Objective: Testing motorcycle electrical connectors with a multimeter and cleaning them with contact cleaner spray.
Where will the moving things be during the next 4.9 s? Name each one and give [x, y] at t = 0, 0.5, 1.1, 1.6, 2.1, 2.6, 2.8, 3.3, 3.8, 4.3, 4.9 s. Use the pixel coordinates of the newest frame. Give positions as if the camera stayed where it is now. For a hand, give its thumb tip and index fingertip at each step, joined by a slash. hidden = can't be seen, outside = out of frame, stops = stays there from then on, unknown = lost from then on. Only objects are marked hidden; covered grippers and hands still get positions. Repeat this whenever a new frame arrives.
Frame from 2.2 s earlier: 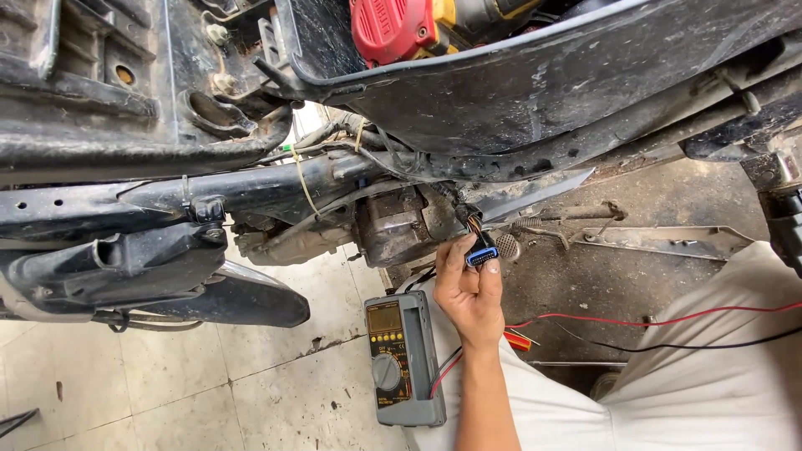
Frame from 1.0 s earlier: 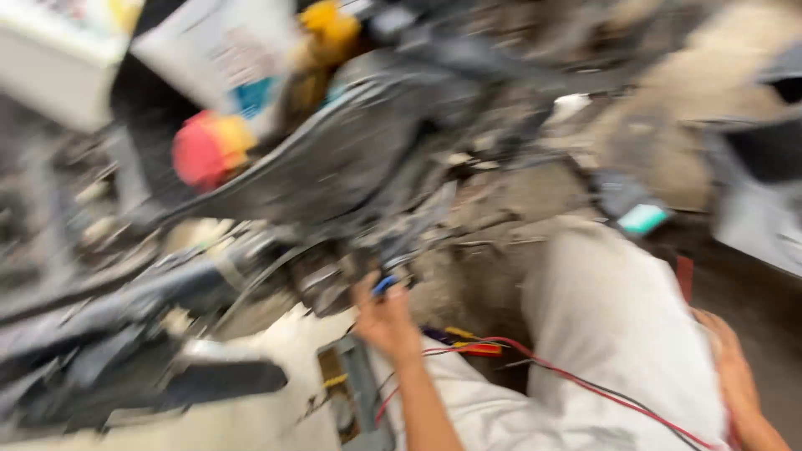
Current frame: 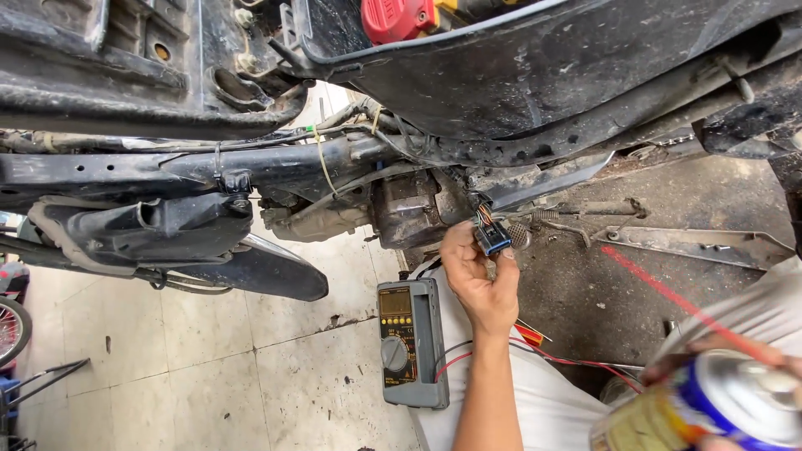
contact cleaner spray can with red straw: hidden [659, 400] [661, 395] [613, 374] [606, 369] [607, 369] [609, 368] [606, 368] [607, 366] stops
left hand: [509, 251]/[479, 226] [505, 257]/[485, 237] [506, 254]/[489, 240] [506, 249]/[476, 229] [510, 249]/[480, 231] stops

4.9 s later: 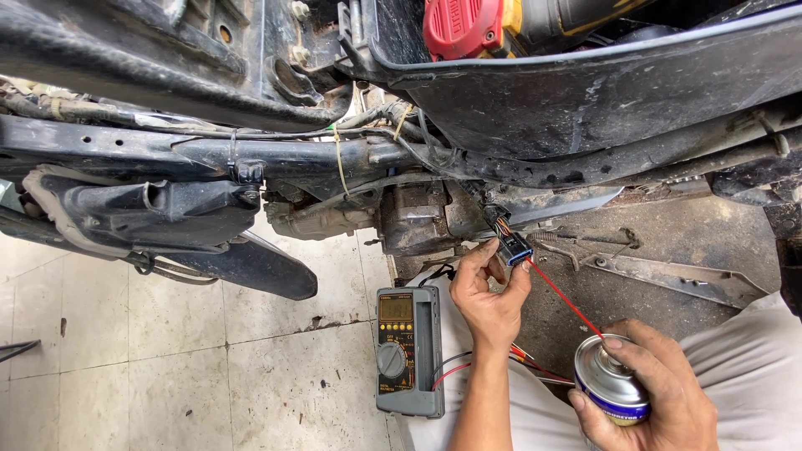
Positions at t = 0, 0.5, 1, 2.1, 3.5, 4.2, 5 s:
contact cleaner spray can with red straw: [613, 383] [617, 387] [605, 392] [611, 376] [626, 373] [644, 378] [628, 385]
right hand: [574, 393]/[615, 343] [578, 395]/[618, 347] [567, 407]/[600, 359] [574, 392]/[611, 338] [596, 375]/[630, 326] [615, 389]/[663, 342] [587, 398]/[628, 361]

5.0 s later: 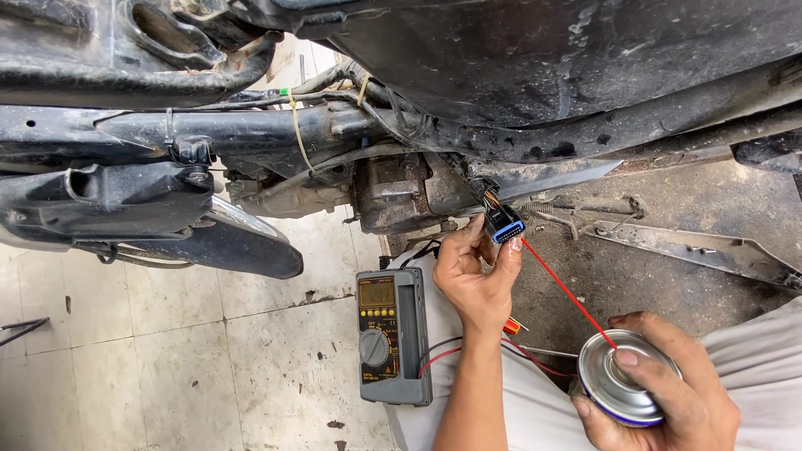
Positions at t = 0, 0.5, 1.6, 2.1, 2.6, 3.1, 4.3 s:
contact cleaner spray can with red straw: [624, 381] [622, 370] [626, 362] [622, 366] [625, 360] [628, 353] [666, 385]
left hand: [513, 243]/[481, 223] [517, 240]/[485, 222] [519, 241]/[488, 221] [519, 241]/[491, 222] [521, 239]/[496, 223] [521, 236]/[501, 226] [521, 240]/[490, 222]
right hand: [578, 393]/[626, 355] [574, 385]/[621, 342] [586, 375]/[631, 320] [581, 377]/[628, 325] [591, 365]/[636, 316] [596, 356]/[634, 312] [626, 397]/[687, 354]

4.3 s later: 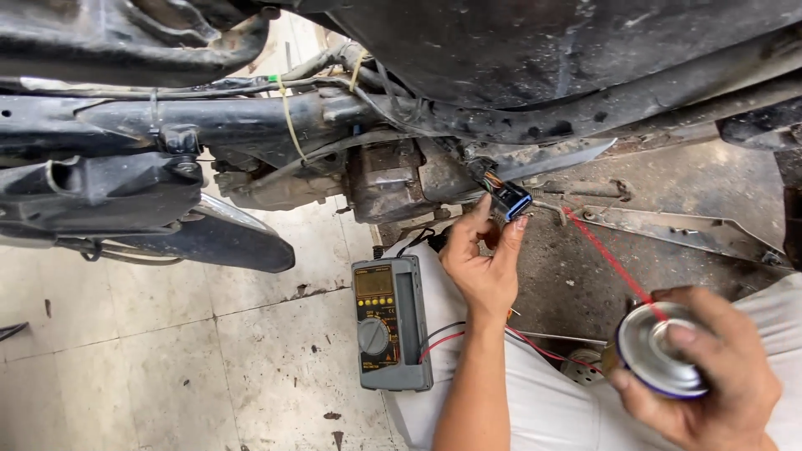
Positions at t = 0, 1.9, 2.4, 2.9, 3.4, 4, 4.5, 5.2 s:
black and blue wiring connector: [510, 200] [492, 217] [497, 211] [483, 209] [500, 221] [507, 232] [506, 234] [493, 237]
left hand: [518, 222]/[487, 205] [502, 215]/[481, 210] [481, 225]/[479, 202] [477, 231]/[467, 196] [481, 218]/[494, 206] [492, 207]/[519, 216] [491, 211]/[523, 226] [477, 247]/[478, 217]

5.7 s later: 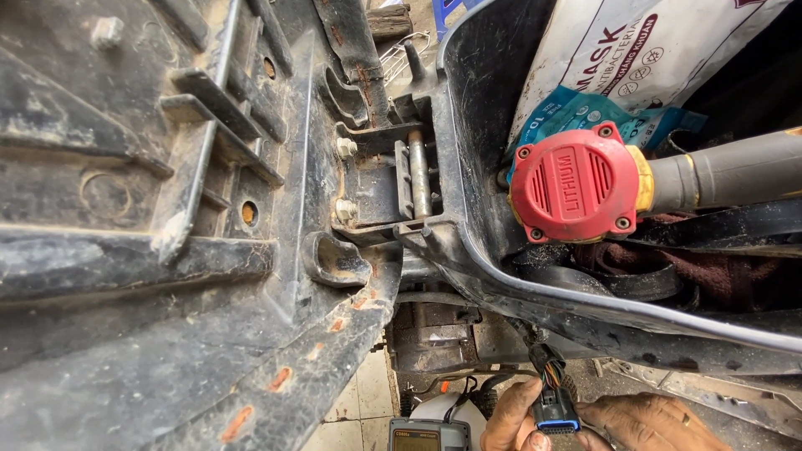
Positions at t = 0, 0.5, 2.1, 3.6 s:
right hand: [591, 423]/[582, 402] [589, 427]/[586, 407] [618, 389]/[619, 378] [572, 419]/[573, 400]

